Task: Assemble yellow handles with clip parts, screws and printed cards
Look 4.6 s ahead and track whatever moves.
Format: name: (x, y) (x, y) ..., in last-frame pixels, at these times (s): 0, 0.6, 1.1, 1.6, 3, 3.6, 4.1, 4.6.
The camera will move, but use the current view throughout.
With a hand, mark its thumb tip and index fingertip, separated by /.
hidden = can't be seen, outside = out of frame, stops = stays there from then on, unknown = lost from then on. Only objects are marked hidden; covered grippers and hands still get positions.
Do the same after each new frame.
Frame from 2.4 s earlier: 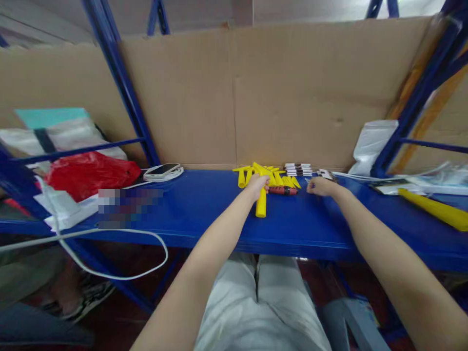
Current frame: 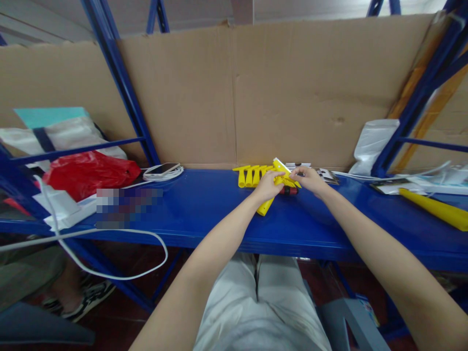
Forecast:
yellow T-shaped plastic handle: (271, 193) (269, 193) (272, 182) (268, 182) (272, 195) stops
left hand: (282, 184)/(287, 174) (279, 182)/(284, 172) (274, 190)/(289, 174) (270, 184)/(278, 163) (280, 189)/(287, 169) (281, 185)/(276, 164) (286, 186)/(286, 166) (286, 186)/(287, 166)
right hand: (290, 175)/(291, 177) (289, 175)/(291, 177) (289, 173)/(291, 175) (313, 177)/(314, 178) (317, 183)/(317, 184) unknown

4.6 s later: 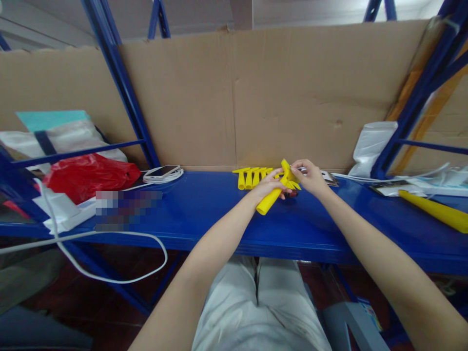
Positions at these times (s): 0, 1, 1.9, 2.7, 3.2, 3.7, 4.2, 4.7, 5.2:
red and black screwdriver: (288, 194) (288, 194) (288, 194) (283, 190) (309, 168) (318, 160) (318, 161) (321, 160) (324, 161)
left hand: (286, 188)/(287, 168) (286, 192)/(286, 172) (285, 193)/(285, 173) (275, 184)/(265, 168) (275, 186)/(271, 172) (277, 190)/(275, 175) stops
right hand: (292, 168)/(292, 169) (290, 172)/(290, 174) (286, 174)/(287, 170) (287, 194)/(291, 192) (322, 145)/(324, 155) (346, 145)/(342, 154) (345, 146)/(341, 154) (348, 146)/(343, 154) (350, 148)/(345, 155)

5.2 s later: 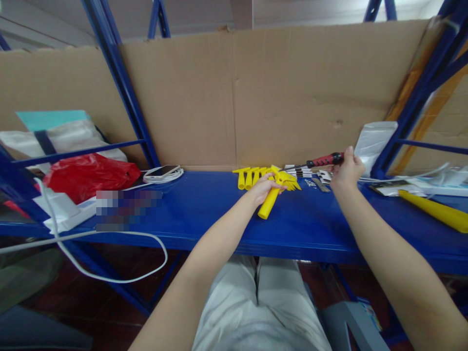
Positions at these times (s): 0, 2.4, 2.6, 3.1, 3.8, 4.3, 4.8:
red and black screwdriver: (324, 161) hidden (309, 158) (302, 157) stops
left hand: (280, 188)/(277, 172) (279, 185)/(273, 174) (278, 186)/(271, 173) (272, 185)/(266, 171) stops

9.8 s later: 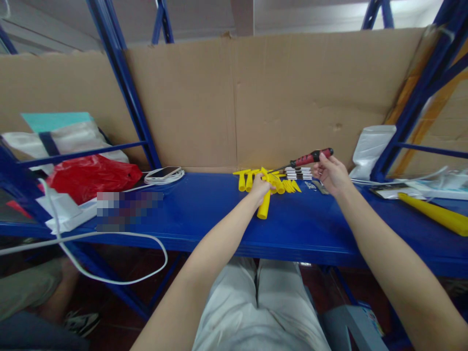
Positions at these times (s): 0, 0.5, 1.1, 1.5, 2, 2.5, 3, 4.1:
red and black screwdriver: (307, 159) (309, 160) (310, 159) (310, 160) (312, 160) (308, 169) (301, 173) (286, 194)
right hand: (317, 152)/(320, 156) (318, 152)/(322, 157) (324, 148)/(317, 151) (321, 150)/(319, 154) (324, 148)/(325, 157) (314, 154)/(314, 159) (304, 161)/(311, 168) (287, 190)/(292, 192)

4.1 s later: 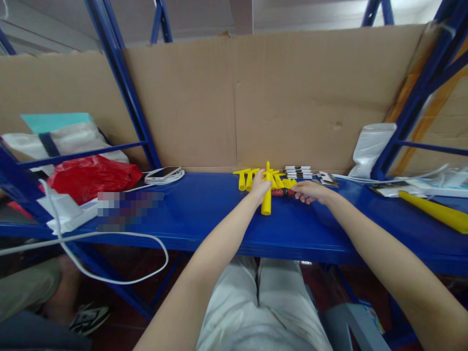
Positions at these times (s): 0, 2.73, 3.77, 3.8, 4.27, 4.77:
yellow T-shaped plastic handle: hidden (269, 190) (268, 192) (268, 192) (267, 194) (260, 180)
black and white printed card: (325, 178) (289, 158) (285, 170) (285, 170) (286, 169) (288, 167)
right hand: (287, 189)/(292, 191) (305, 163)/(298, 160) (290, 173)/(288, 172) (290, 173)/(288, 172) (292, 172)/(291, 171) (295, 169)/(293, 168)

